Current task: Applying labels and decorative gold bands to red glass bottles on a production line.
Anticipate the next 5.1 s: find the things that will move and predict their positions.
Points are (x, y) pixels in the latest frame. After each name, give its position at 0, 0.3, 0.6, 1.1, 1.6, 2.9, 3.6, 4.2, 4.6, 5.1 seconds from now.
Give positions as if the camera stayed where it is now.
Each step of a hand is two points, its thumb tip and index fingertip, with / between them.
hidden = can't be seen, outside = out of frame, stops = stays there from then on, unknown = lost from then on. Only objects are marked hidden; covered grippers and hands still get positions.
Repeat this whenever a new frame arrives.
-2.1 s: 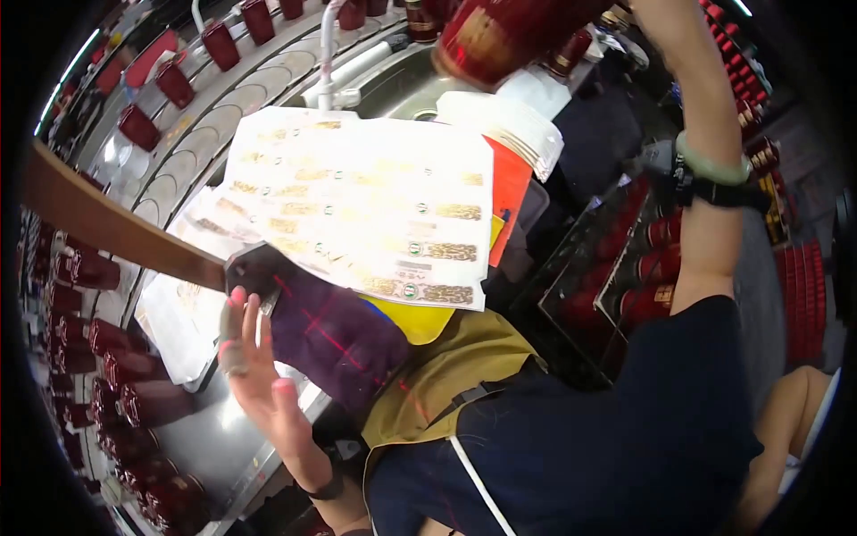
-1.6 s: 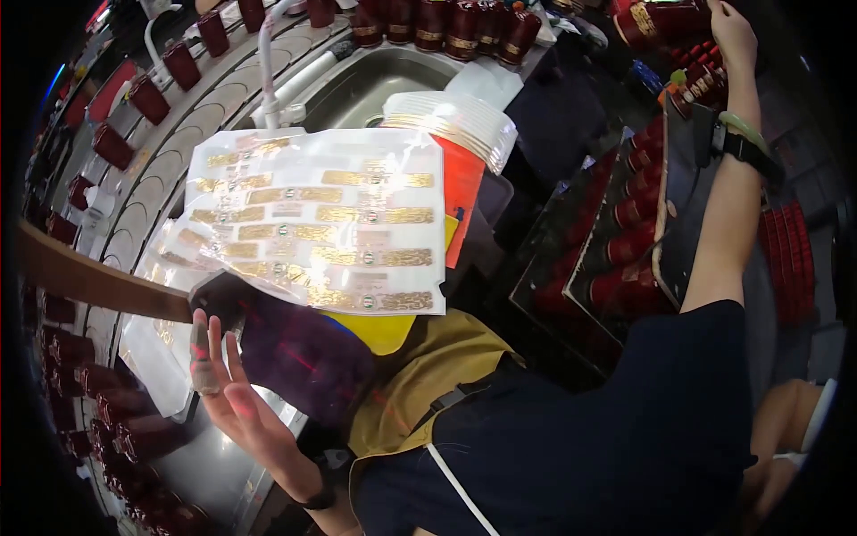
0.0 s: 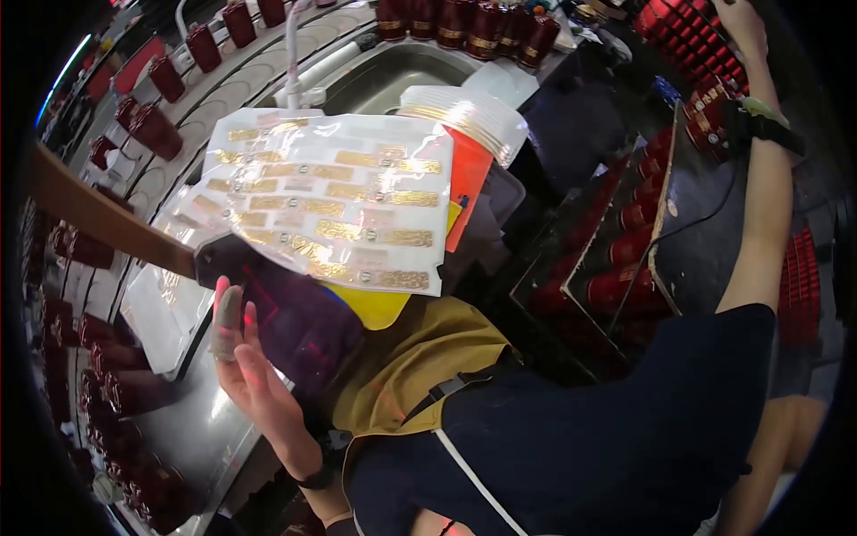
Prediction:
red glass bottle: (138, 391) (138, 391) (138, 391) (135, 385) (236, 352) (251, 306) stops
red glass bottle: (118, 359) (118, 359) (118, 359) (118, 359) (118, 359) (116, 358) (172, 409) (186, 416) stops
red glass bottle: (95, 334) (95, 334) (95, 334) (95, 334) (95, 334) (95, 334) (95, 334) (95, 334) (112, 334) (139, 407)
red glass bottle: hidden hidden (65, 329) (65, 329) (65, 329) (135, 160) (168, 119) (106, 257) (98, 288) (111, 350)
left hand: (233, 344)/(226, 293) (254, 337)/(229, 301) (176, 341)/(153, 334) (142, 360)/(133, 396) (207, 358)/(211, 330) (124, 336)/(110, 370) (194, 394)/(164, 404) (90, 355)/(81, 360) (107, 315)/(87, 328) (146, 395)/(119, 403)

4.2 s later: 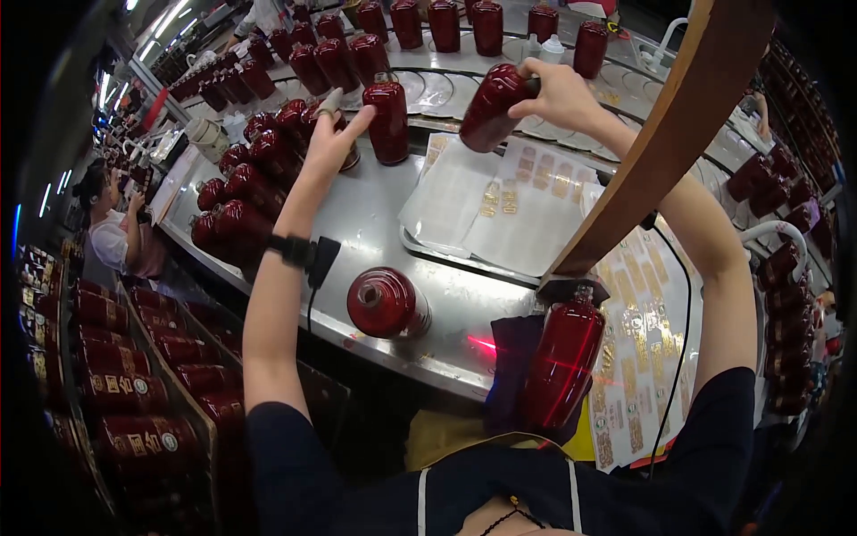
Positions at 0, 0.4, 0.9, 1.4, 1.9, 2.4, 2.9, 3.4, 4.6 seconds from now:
red glass bottle: (386, 121) (390, 124) (347, 212) (347, 233) stops
red glass bottle: (493, 107) (454, 109) (386, 143) (382, 162) stops
dark green scraper card: hidden hidden hidden (446, 86) (572, 155) (720, 296) (615, 404) hidden (618, 333)
gold character label: (490, 200) (490, 200) (490, 200) (490, 200) (490, 200) (489, 194) (497, 224) (506, 262) (575, 347)
left hand: (361, 113)/(339, 94) (405, 110)/(373, 85) (366, 216)/(330, 175) (372, 245)/(334, 205) (362, 301)/(318, 255) (522, 234)/(512, 209) (491, 278)/(508, 256) (504, 263)/(518, 239) (576, 366)/(562, 312)
right hand: (516, 111)/(521, 77) (472, 120)/(474, 86) (403, 153)/(396, 115) (431, 111)/(428, 92) (592, 196)/(593, 188) (688, 273)/(688, 265) (569, 409)/(607, 358) (541, 413)/(590, 356) (585, 315)/(592, 298)

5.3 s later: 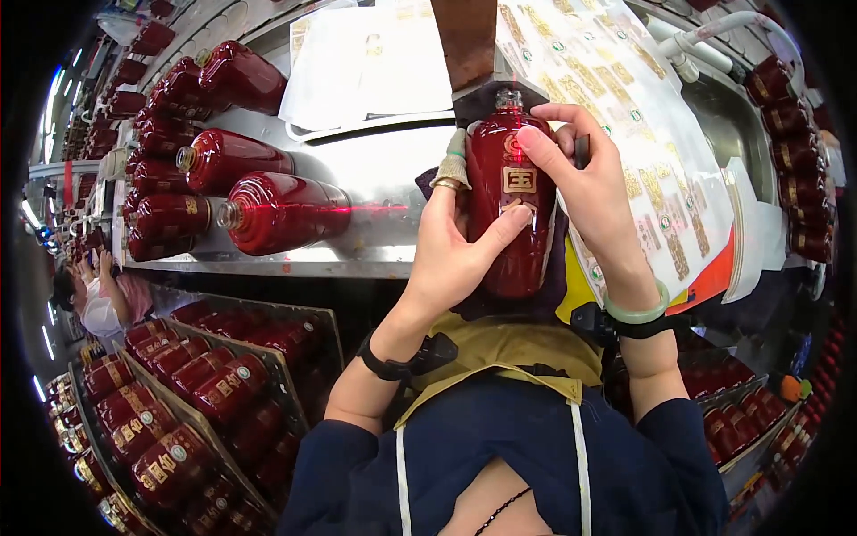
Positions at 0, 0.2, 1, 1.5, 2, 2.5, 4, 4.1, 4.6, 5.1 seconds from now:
dark green scraper card: (581, 150) (581, 151) (582, 193) (586, 182) (582, 168) (528, 107) (580, 136) (557, 124) (525, 149) (486, 218)
left hand: (526, 208)/(492, 150) (527, 208)/(489, 143) (504, 174)/(469, 124) (507, 176)/(470, 127) (506, 175)/(470, 125) (529, 183)/(474, 126) (519, 211)/(475, 140) (510, 209)/(471, 141) (415, 168)/(437, 134) (386, 169)/(431, 132)
right hand: (519, 136)/(531, 120) (523, 134)/(533, 115) (526, 180)/(548, 134) (535, 162)/(546, 133) (530, 150)/(541, 129) (567, 115)/(527, 80) (597, 143)/(588, 90) (584, 147)/(569, 108) (532, 214)/(510, 201) (514, 219)/(492, 201)

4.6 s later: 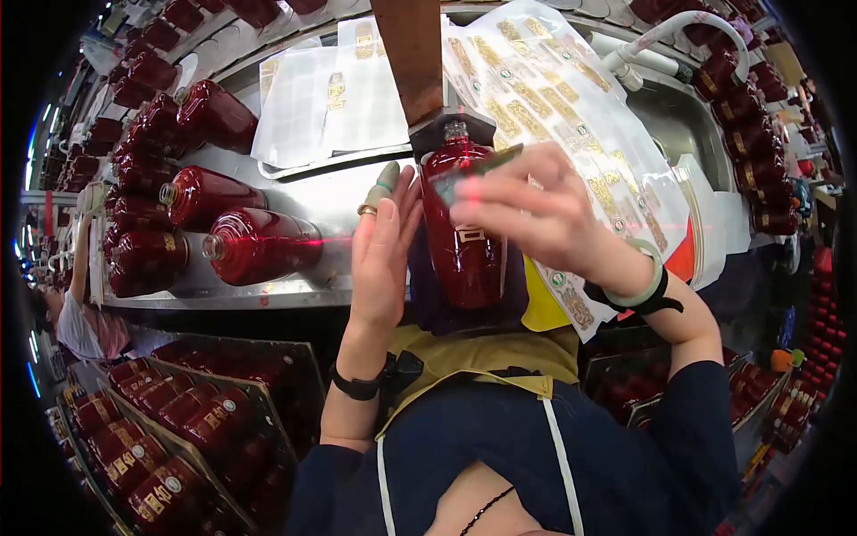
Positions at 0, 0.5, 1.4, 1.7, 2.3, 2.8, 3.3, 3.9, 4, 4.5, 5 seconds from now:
dark green scraper card: (474, 173) (443, 236) (515, 155) (516, 157) (561, 161) (512, 133) (502, 129) (485, 124) (472, 132) (499, 193) (508, 191)
left hand: (379, 198)/(397, 166) (353, 200)/(392, 165) (455, 155)/(451, 143) (453, 156)/(452, 145) (458, 220)/(463, 162) (469, 323)/(485, 247) (324, 278)/(345, 204) (341, 233)/(377, 182) (343, 228)/(381, 180) (438, 194)/(434, 165) (455, 200)/(430, 161)
right hand: (485, 230)/(464, 219) (468, 235)/(446, 220) (472, 159)/(489, 152) (475, 158)/(489, 153) (535, 145)/(523, 146) (524, 148)/(508, 124) (473, 183)/(457, 180) (479, 171)/(466, 165) (484, 168)/(469, 161) (499, 176)/(511, 155) (515, 176)/(528, 162)

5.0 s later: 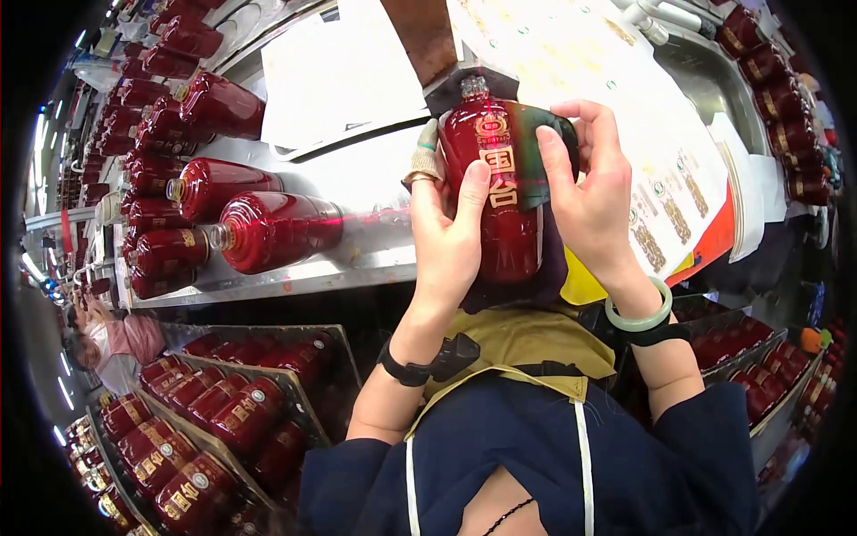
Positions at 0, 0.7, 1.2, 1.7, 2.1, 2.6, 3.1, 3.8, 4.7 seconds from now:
dark green scraper card: (538, 151) (558, 86) (547, 63) (619, 39) (650, 81) hidden hidden hidden (622, 211)
gold band with green emblem: hidden hidden hidden (581, 8) (610, 39) (634, 65) (699, 54) hidden (516, 233)
left hand: (480, 163)/(449, 124) (521, 252)/(508, 170) (378, 267)/(391, 186) (366, 229)/(387, 165) (349, 199)/(378, 135) (308, 224)/(335, 154) (299, 239)/(310, 182) (514, 108)/(493, 35) (448, 249)/(447, 213)
right hand: (544, 135)/(557, 118) (568, 85)/(565, 59) (556, 85)/(553, 66) (628, 52)/(616, 37) (654, 86)/(643, 78) (663, 77)/(674, 86) (686, 60)/(693, 58) (576, 109)/(575, 59) (557, 237)/(565, 223)

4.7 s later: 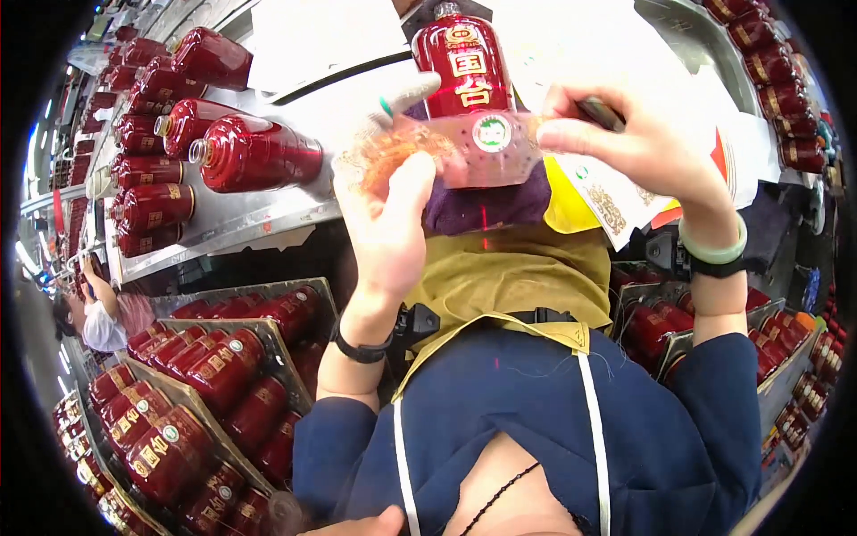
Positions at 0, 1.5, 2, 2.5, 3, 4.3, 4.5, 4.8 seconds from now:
dark green scraper card: (600, 113) (562, 121) stops
left hand: (419, 146)/(418, 112) (434, 135)/(417, 107) (436, 135)/(417, 104) (434, 133)/(418, 102) (434, 138)/(417, 104) stops
right hand: (533, 135)/(542, 130) (521, 121)/(524, 128) (517, 121)/(522, 128) (521, 126)/(523, 126) stops

